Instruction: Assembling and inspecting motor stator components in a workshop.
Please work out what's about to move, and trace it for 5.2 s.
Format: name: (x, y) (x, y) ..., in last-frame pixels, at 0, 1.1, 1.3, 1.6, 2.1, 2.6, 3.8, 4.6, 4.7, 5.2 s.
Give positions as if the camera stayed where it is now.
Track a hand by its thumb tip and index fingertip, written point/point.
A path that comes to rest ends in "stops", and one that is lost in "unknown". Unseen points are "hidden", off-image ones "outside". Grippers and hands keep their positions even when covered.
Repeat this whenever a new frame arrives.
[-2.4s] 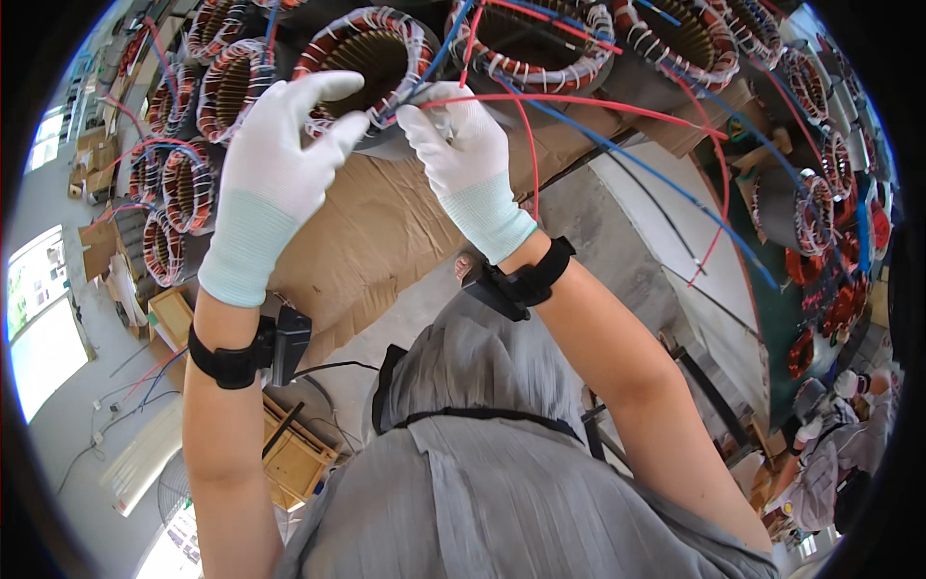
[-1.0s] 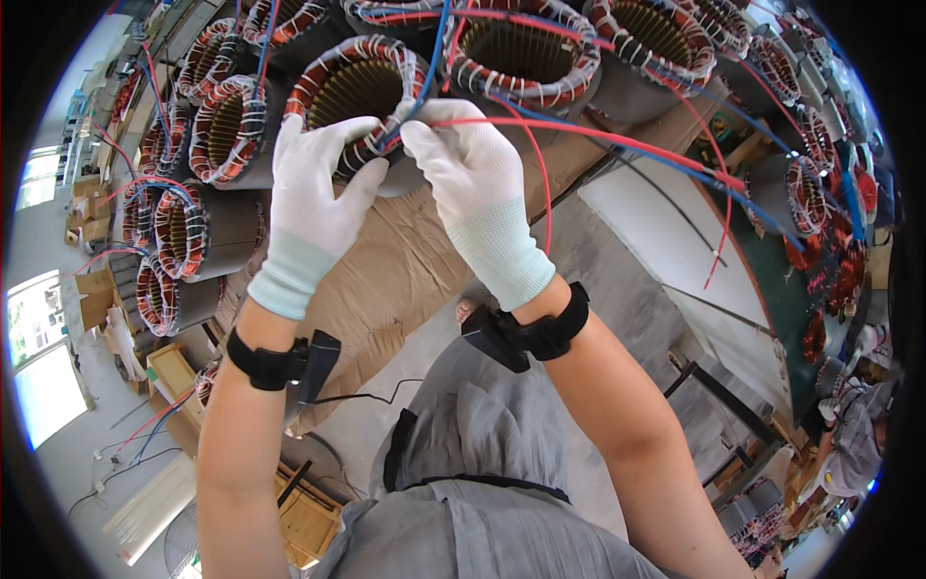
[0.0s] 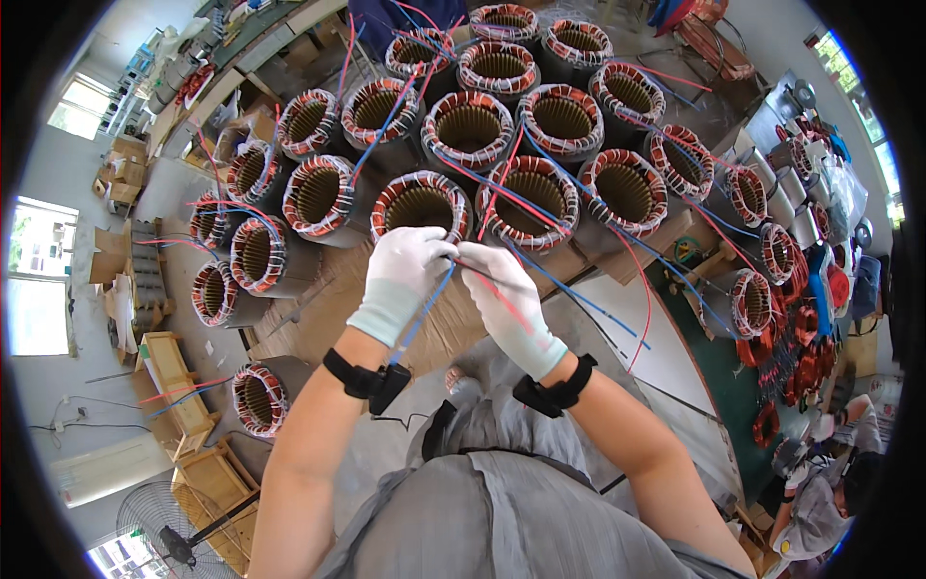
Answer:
copper-wound motor stator with lead wires: (421, 220) (424, 221) (428, 222) (428, 225) (431, 225) (431, 225) (413, 231) (352, 295) (354, 296) (363, 295)
left hand: (445, 264)/(452, 246) (437, 237)/(437, 232) (424, 226)/(423, 220) (409, 196)/(407, 194) (426, 202)/(408, 173) (407, 300)/(403, 295) (456, 254)/(435, 238) (363, 342)/(372, 333) (364, 340)/(373, 332) (363, 341)/(364, 328)
right hand: (469, 279)/(466, 253) (488, 342)/(476, 336) (484, 346)/(471, 341) (483, 348)/(471, 343) (490, 351)/(479, 349) (488, 347)/(477, 345) (489, 294)/(477, 287) (384, 244)/(390, 265) stops

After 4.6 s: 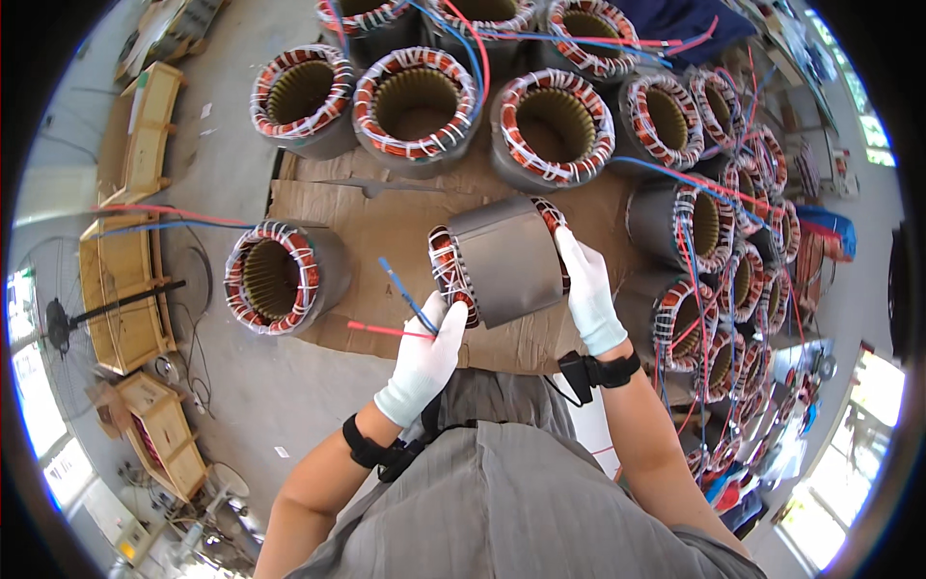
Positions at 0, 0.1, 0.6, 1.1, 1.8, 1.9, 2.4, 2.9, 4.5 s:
copper-wound motor stator with lead wires: (501, 261) (499, 262) (505, 265) (516, 298) (470, 303) (470, 303) (470, 303) (470, 303) (480, 298)
left hand: (459, 306)/(470, 298) (460, 303)/(470, 297) (464, 309)/(467, 289) (447, 295)/(458, 298) (389, 318)/(396, 285) (390, 315)/(396, 284) (386, 319)/(392, 287) (382, 319)/(388, 285) (440, 329)/(426, 305)
right hand: (559, 230)/(540, 247) (559, 231)/(540, 250) (570, 235)/(545, 244) (534, 310)/(540, 306) (596, 339)/(587, 318) (611, 338)/(603, 319) (568, 353)/(559, 335) (556, 333)/(559, 299) (510, 228)/(495, 235)

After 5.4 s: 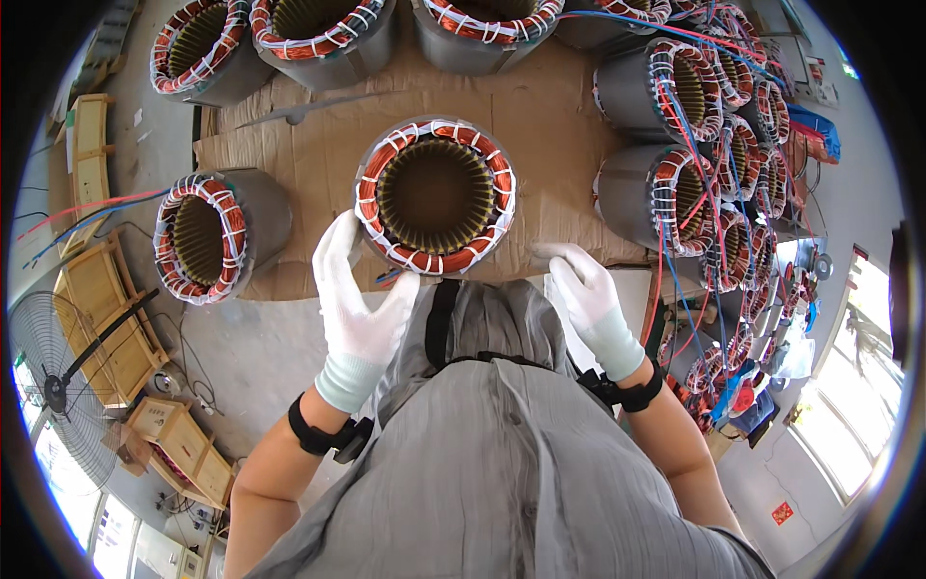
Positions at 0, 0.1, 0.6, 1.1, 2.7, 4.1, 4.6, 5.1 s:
copper-wound motor stator with lead wires: (435, 195) (435, 195) (433, 196) (440, 191) (404, 189) (449, 198) stops
wooden-handled mallet: hidden hidden hidden hidden (675, 319) (525, 234) (611, 117) (528, 281)
left hand: (405, 278)/(352, 215) (401, 276)/(353, 214) (383, 273)/(350, 217) (365, 259)/(351, 222) (359, 242)/(316, 182) (435, 276)/(367, 165) (427, 278)/(362, 161) (442, 280)/(374, 163)
right hand: (558, 268)/(539, 257) (552, 273)/(534, 262) (495, 284)/(479, 253) (387, 261)/(429, 250) (654, 336)/(646, 327) (614, 365)/(603, 362) (672, 272)/(673, 274) (626, 333)/(642, 315)

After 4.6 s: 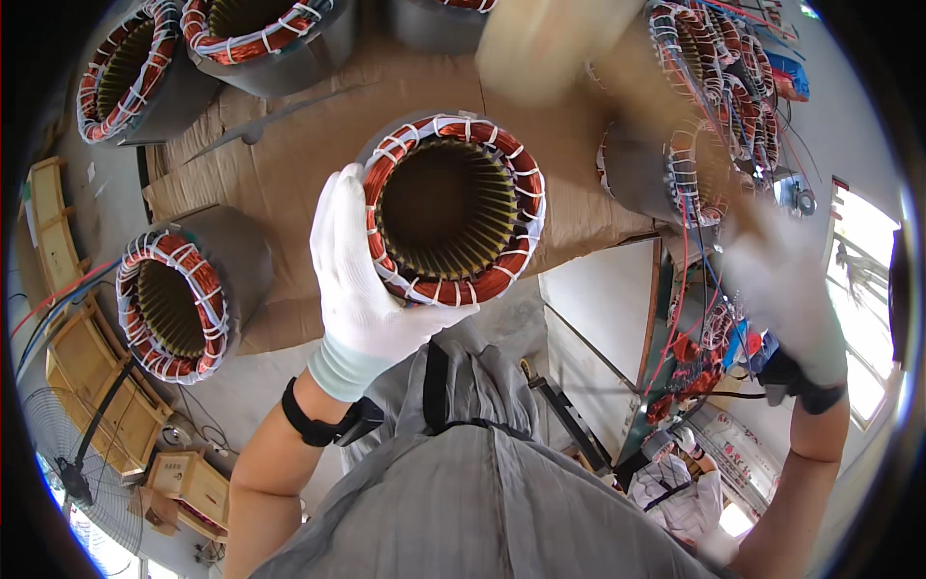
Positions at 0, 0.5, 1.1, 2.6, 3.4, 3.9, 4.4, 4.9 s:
copper-wound motor stator with lead wires: (451, 208) (458, 206) (444, 204) (429, 194) (437, 199) (429, 204) (471, 172) (461, 242)
wooden-handled mallet: (629, 87) (561, 280) (673, 327) (491, 263) (565, 102) stops
left hand: (444, 293)/(351, 173) (463, 294)/(365, 172) (443, 297)/(353, 168) (445, 291)/(355, 164) (447, 288)/(356, 167) (398, 303)/(341, 262) (371, 236)/(413, 215) (329, 247)/(378, 251)
right hand: (725, 258)/(721, 258) (681, 325)/(690, 302) (522, 395)/(512, 398) (419, 400)/(421, 392) (575, 203)/(601, 159) (409, 305)/(449, 273) (454, 256)/(493, 237) (532, 185)/(509, 233)

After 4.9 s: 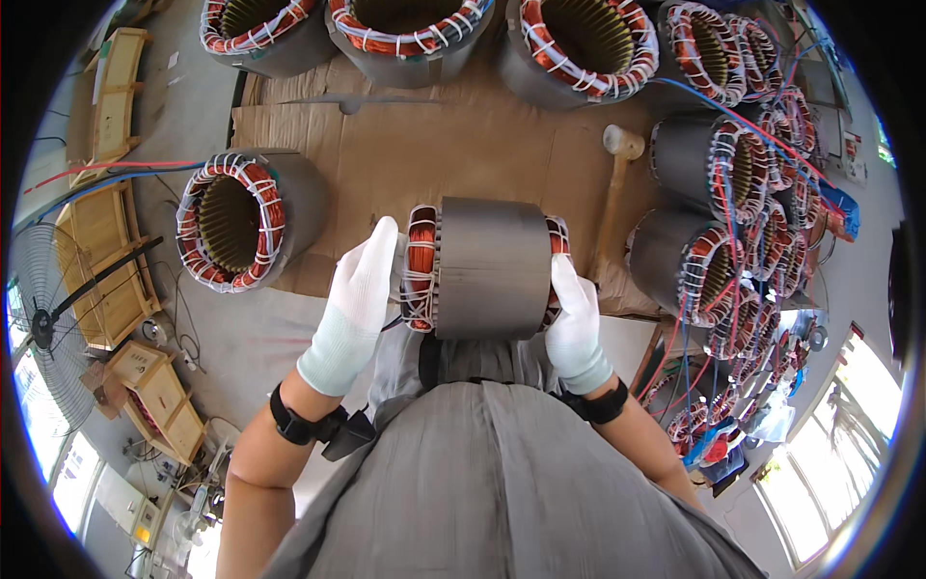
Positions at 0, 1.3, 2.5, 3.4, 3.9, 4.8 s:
copper-wound motor stator with lead wires: (488, 268) (485, 230) (489, 243) (492, 235) (501, 225) (498, 205)
left hand: (386, 233)/(421, 249) (420, 302)/(412, 262) (409, 248)/(414, 249) (420, 265)/(424, 270) (436, 295)/(426, 259) (424, 252)/(425, 253)
right hand: (561, 244)/(529, 275) (560, 178)/(528, 199) (573, 221)/(543, 262) (580, 213)/(546, 202) (579, 224)/(577, 193) (568, 277)/(573, 238)

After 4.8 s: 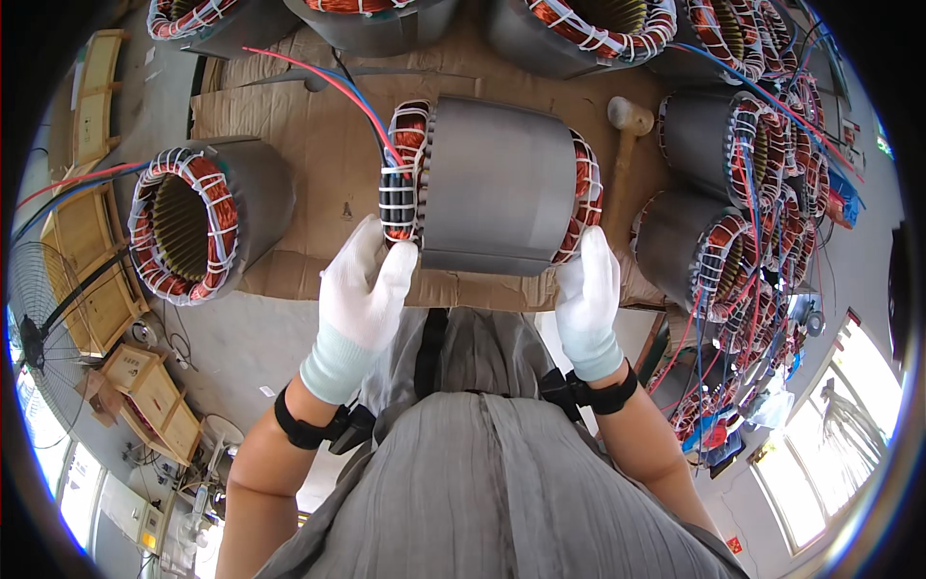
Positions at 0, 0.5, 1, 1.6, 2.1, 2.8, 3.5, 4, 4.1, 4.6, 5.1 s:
copper-wound motor stator with lead wires: (492, 185) (493, 202) (490, 204) (487, 218) (489, 227) (495, 228) (495, 223) (487, 214) (489, 211) (484, 208) (474, 211)
left hand: (405, 244)/(406, 245) (388, 217)/(399, 193) (391, 225)/(409, 184) (364, 254)/(390, 222) (373, 280)/(391, 244) (376, 282)/(393, 245) (379, 268)/(398, 240) (375, 253)/(394, 209) (373, 224)/(377, 172) (402, 214)/(397, 193) (354, 178)/(352, 160)
right hand: (572, 266)/(579, 223) (566, 233)/(570, 190) (553, 251)/(574, 205) (531, 268)/(566, 233) (544, 275)/(547, 241) (541, 287)/(555, 253) (580, 272)/(567, 237) (553, 253)/(566, 197) (563, 243)/(584, 198) (565, 213)/(563, 181) (591, 187)/(556, 173)

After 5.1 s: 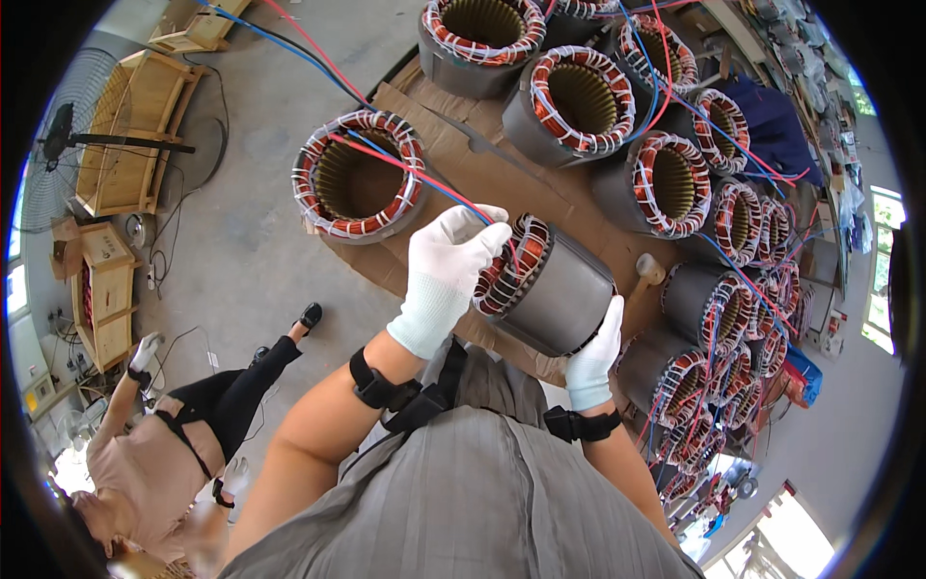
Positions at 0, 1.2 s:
left hand: (502, 229)/(500, 217) (414, 162)/(410, 141)
right hand: (613, 302)/(592, 287) (622, 285)/(591, 274)

